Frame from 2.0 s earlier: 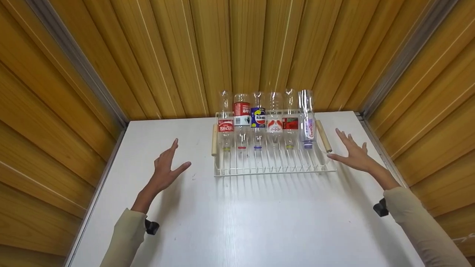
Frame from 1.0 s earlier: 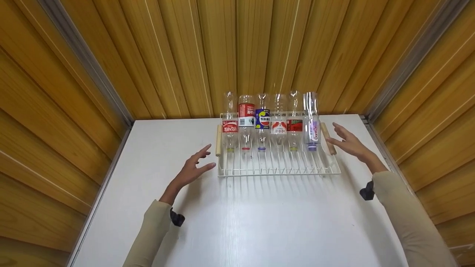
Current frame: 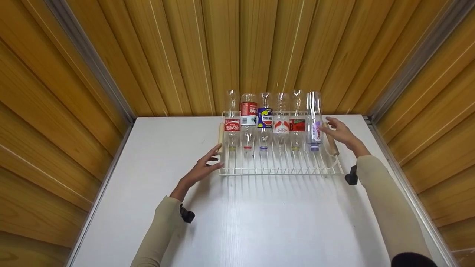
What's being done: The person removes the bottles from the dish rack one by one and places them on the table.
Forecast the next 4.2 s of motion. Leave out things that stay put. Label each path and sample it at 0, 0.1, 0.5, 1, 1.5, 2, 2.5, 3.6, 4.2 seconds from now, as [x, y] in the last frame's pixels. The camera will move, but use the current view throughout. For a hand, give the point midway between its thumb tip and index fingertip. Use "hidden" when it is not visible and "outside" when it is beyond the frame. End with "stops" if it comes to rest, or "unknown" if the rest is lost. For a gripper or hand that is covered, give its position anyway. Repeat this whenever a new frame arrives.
clear bottle with purple label: [315, 122] [315, 122] [315, 122] [315, 121] [315, 116] [319, 112] [324, 105] [314, 113] [303, 114]
right hand: [327, 125] [326, 124] [321, 128] [321, 129] [321, 124] [324, 120] [328, 115] [322, 120] [314, 122]

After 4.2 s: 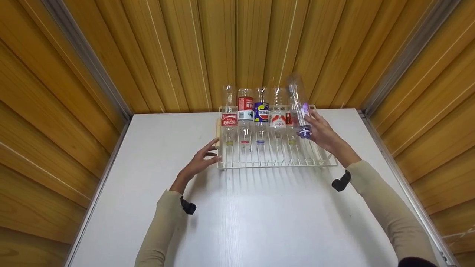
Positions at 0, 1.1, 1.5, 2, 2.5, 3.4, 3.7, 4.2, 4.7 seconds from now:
clear bottle with purple label: [299, 107] [281, 118] [281, 119] [274, 128] [265, 134] [258, 142] [253, 138] [231, 131] [206, 121]
left hand: [224, 150] [224, 150] [223, 150] [222, 147] [227, 135] [245, 149] [237, 145] [220, 142] [205, 142]
right hand: [310, 115] [305, 125] [303, 125] [301, 126] [293, 131] [286, 137] [296, 132] [318, 129] [335, 131]

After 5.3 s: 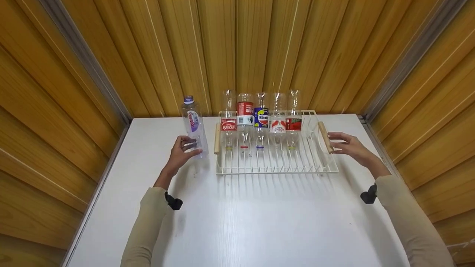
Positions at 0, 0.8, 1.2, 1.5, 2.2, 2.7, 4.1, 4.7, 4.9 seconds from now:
clear bottle with purple label: [194, 128] [204, 125] [205, 127] stops
left hand: [200, 146] [208, 141] [210, 141] [210, 143] [209, 143] [200, 146] [223, 155] stops
right hand: [333, 142] [331, 146] [331, 146] [330, 146] [330, 146] [330, 146] [329, 134] [313, 137] [311, 137]

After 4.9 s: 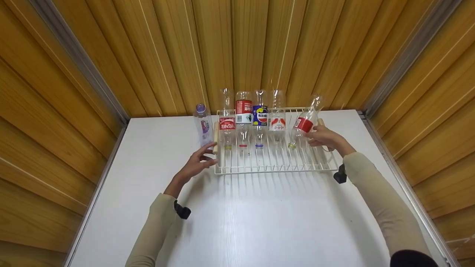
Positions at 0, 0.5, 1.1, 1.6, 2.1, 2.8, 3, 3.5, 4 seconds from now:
clear bottle with red label and yellow cap: [305, 122] [303, 122] [303, 121] [303, 120] [302, 118] [295, 115] [287, 121] [273, 140] [272, 146]
left hand: [221, 155] [221, 154] [221, 154] [221, 154] [221, 154] [221, 154] [221, 154] [220, 153] [218, 144]
right hand: [311, 134] [302, 133] [306, 129] [306, 126] [311, 120] [310, 119] [304, 124] [293, 135] [292, 140]

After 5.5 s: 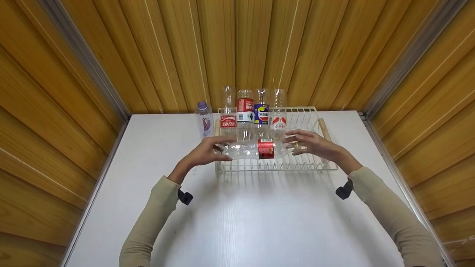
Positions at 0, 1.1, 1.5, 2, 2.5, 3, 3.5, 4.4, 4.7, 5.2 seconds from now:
clear bottle with red label and yellow cap: [260, 149] [200, 121] [186, 123] [179, 128] [187, 132] stops
left hand: [238, 152] [201, 145] [197, 146] [193, 147] [195, 146] [196, 146] [196, 145] [193, 145] [188, 148] [197, 158]
right hand: [294, 139] [335, 133] [335, 135] [334, 138] [332, 143] stops

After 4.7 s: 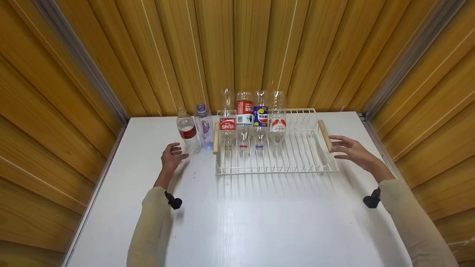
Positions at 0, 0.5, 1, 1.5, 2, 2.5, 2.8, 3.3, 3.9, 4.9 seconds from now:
clear bottle with white and red label: [278, 122] [278, 122] [278, 122] [278, 122] [278, 122] [278, 122] [278, 122] [278, 122] [277, 121] [289, 115]
left hand: [187, 152] [196, 162] [215, 153] [221, 155] stops
right hand: [335, 145] [336, 144] [338, 144] [338, 140] [321, 134] [301, 131] [293, 128] [285, 131] [285, 131] [295, 129]

